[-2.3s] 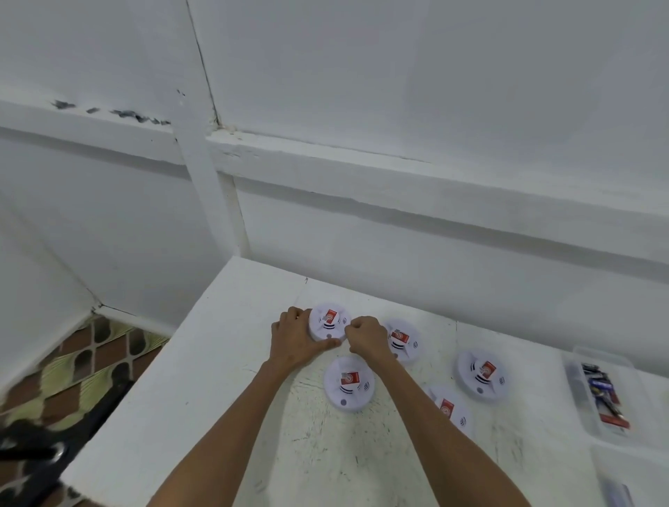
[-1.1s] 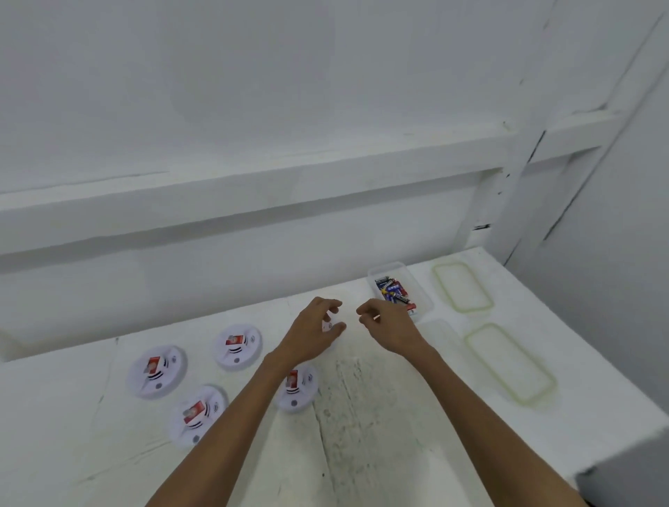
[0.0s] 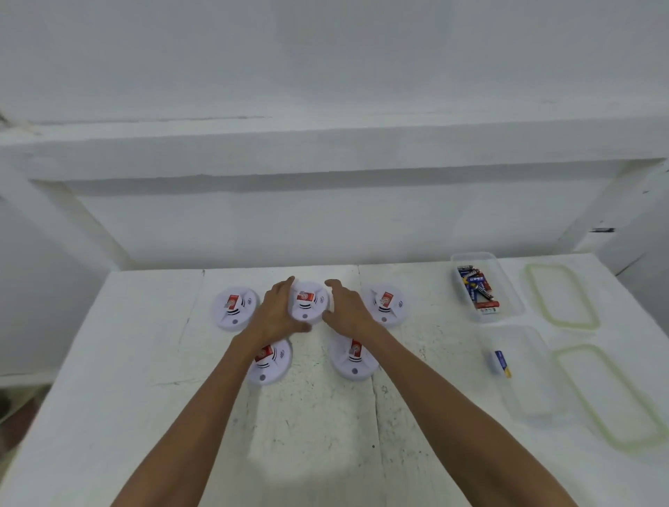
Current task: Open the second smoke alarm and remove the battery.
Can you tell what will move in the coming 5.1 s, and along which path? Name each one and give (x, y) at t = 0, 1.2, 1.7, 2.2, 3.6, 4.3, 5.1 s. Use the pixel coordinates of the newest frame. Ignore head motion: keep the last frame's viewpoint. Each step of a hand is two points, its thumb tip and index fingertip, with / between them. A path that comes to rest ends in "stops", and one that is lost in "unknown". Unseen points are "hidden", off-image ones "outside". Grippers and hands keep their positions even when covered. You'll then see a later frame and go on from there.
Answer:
round white smoke alarm: (307, 302) (411, 328) (424, 363) (425, 387) (421, 388) (417, 383) (420, 388)
white smoke alarm back cover: hidden (419, 331) (429, 368) (431, 391) (441, 380) (436, 357) (434, 356)
left hand: (313, 331)/(291, 279) (431, 355)/(398, 299) (439, 390)/(425, 336) (439, 421)/(415, 356) (433, 424)/(406, 353) (426, 418)/(402, 352) (431, 420)/(408, 363)
right hand: (326, 313)/(331, 284) (418, 329)/(439, 298) (419, 375)/(433, 341) (417, 395)/(439, 369) (429, 376)/(451, 358) (444, 351)/(448, 350) (426, 354)/(437, 374)

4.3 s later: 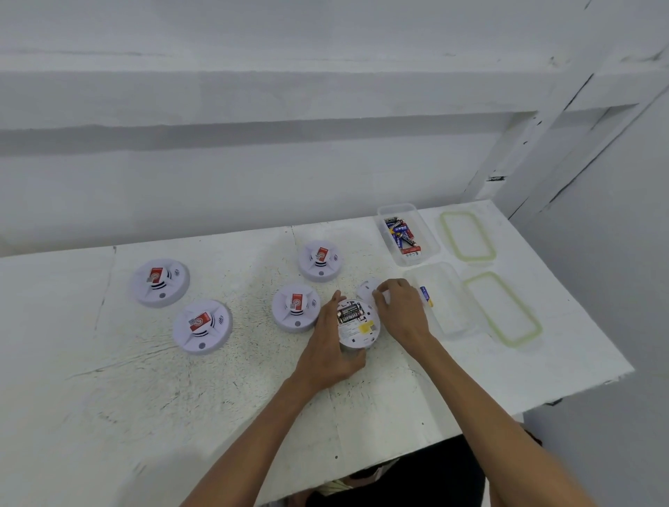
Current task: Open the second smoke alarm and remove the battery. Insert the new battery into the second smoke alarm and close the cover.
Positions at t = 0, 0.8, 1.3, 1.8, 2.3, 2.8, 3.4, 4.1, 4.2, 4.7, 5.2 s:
round white smoke alarm: (356, 323) (359, 327) (362, 325) (372, 321) (373, 322) (364, 325) (358, 327) (361, 324) (362, 324) (371, 322) (373, 322)
black AA battery: (351, 316) (351, 316) (359, 318) (436, 287) (433, 292) stops
black AA battery: (349, 310) (349, 310) (349, 310) (349, 310) (349, 310) (354, 318) hidden hidden hidden (445, 275) (437, 291)
left hand: (366, 351)/(341, 299) (371, 352)/(348, 308) (378, 347)/(357, 308) (381, 345)/(355, 301) (379, 345)/(354, 302) (380, 344)/(356, 305) (377, 344)/(358, 310) (380, 343)/(357, 304) stops
right hand: (378, 292)/(381, 291) (362, 297)/(374, 312) (359, 299)/(368, 301) (436, 280)/(437, 279) (435, 278)/(428, 275) (358, 314)/(362, 310) (351, 311)/(358, 308) (356, 321)/(352, 310) (358, 323)/(352, 310) (445, 274)/(443, 271) (440, 293)/(442, 289)

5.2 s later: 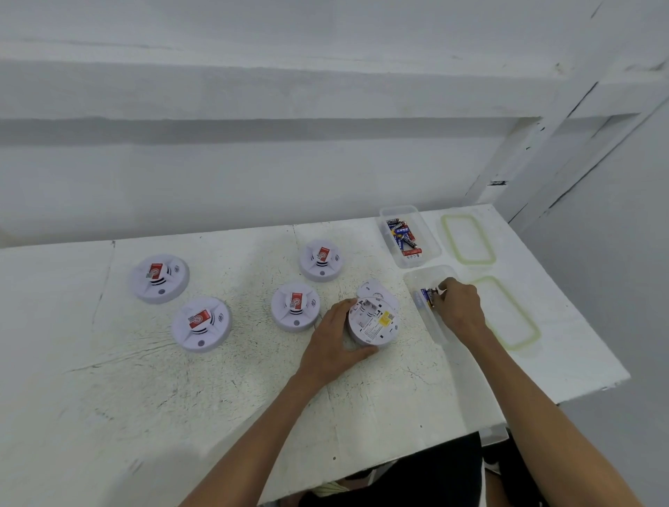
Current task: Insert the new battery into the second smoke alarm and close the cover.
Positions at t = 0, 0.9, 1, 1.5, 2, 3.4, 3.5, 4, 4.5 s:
round white smoke alarm: (373, 323) (369, 315) (370, 315) (371, 314) (370, 314) (362, 314) (365, 316) (372, 313) (373, 312)
black AA battery: hidden hidden hidden (405, 224) (370, 284) (363, 303) (365, 309) (362, 304) (362, 304)
right hand: (441, 295)/(442, 291) (411, 247)/(410, 236) (410, 246)/(406, 230) (409, 231)/(407, 227) (368, 286)/(370, 282) (359, 304)/(365, 307) (369, 291)/(371, 303) (409, 230)/(404, 219) (404, 225)/(405, 219)

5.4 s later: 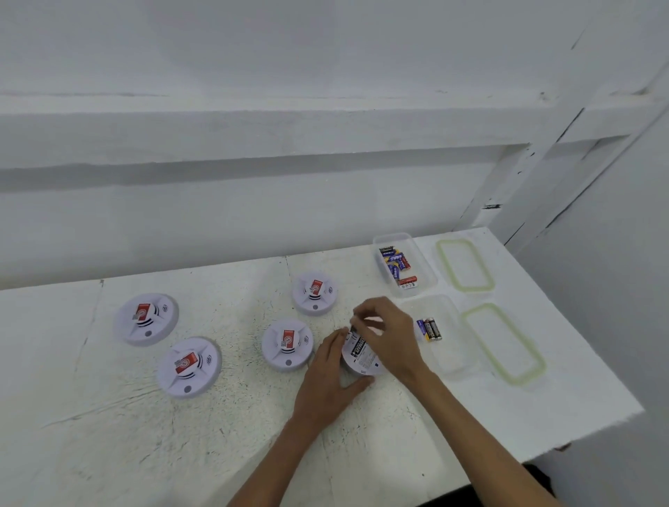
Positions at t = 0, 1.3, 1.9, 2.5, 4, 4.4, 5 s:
round white smoke alarm: (364, 352) (359, 351) (355, 355) (346, 353) (356, 348) stops
white smoke alarm back cover: hidden hidden (370, 323) (371, 330) (357, 343) stops
black AA battery: (355, 324) (341, 353) (341, 353) (341, 353) hidden hidden hidden
left hand: (374, 375)/(345, 330) (373, 378)/(338, 325) (370, 389)/(340, 337) (362, 378)/(328, 328) (367, 372)/(334, 324) stops
right hand: (357, 320)/(358, 314) (343, 353)/(361, 318) (387, 327)/(376, 306) (370, 344)/(379, 324) (358, 358)/(361, 314) (352, 357)/(356, 319) (349, 359)/(361, 310)

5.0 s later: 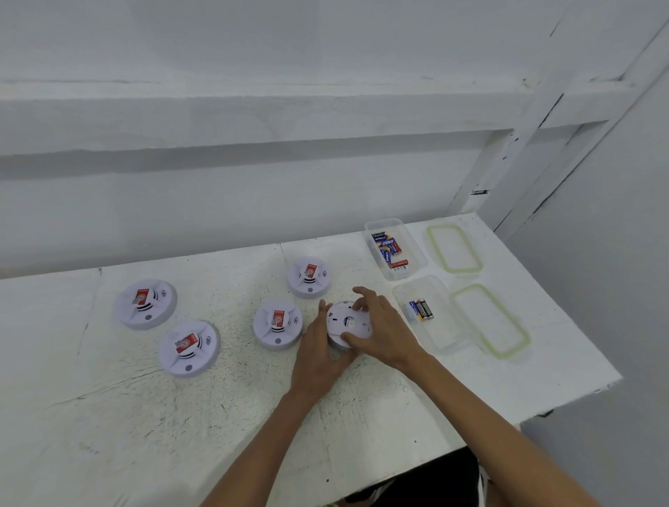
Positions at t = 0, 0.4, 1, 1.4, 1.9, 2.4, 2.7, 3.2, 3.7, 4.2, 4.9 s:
left hand: (363, 346)/(327, 305) (363, 345)/(328, 309) (364, 345)/(327, 308) (361, 350)/(327, 308) (345, 330)/(325, 309) (348, 336)/(331, 309) (346, 332)/(325, 306) (348, 335)/(326, 304) stops
right hand: (343, 336)/(353, 290) (342, 334)/(351, 289) (335, 332)/(348, 295) (332, 332)/(343, 306) (373, 335)/(367, 312) (367, 317)/(362, 317) (367, 317)/(358, 328) (371, 319)/(364, 334) stops

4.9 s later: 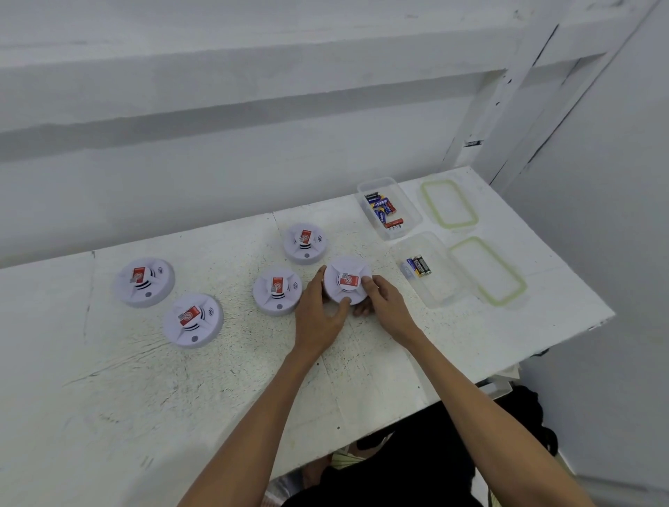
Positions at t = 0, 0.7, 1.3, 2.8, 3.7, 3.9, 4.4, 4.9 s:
round white smoke alarm: (348, 280) (348, 280) (348, 281) (348, 280) (347, 280) (348, 280) (348, 281) (319, 250)
left hand: (347, 298)/(326, 269) (348, 296)/(323, 268) (348, 297)/(324, 269) (327, 287)/(321, 269) (328, 287)/(322, 268) (327, 286)/(322, 268) (326, 287)/(321, 269) (294, 256)/(291, 236)
right hand: (366, 278)/(360, 292) (366, 277)/(360, 292) (366, 278)/(359, 293) (367, 277)/(360, 291) (366, 278)/(359, 291) (366, 277)/(360, 292) (366, 278)/(359, 290) (339, 245)/(331, 257)

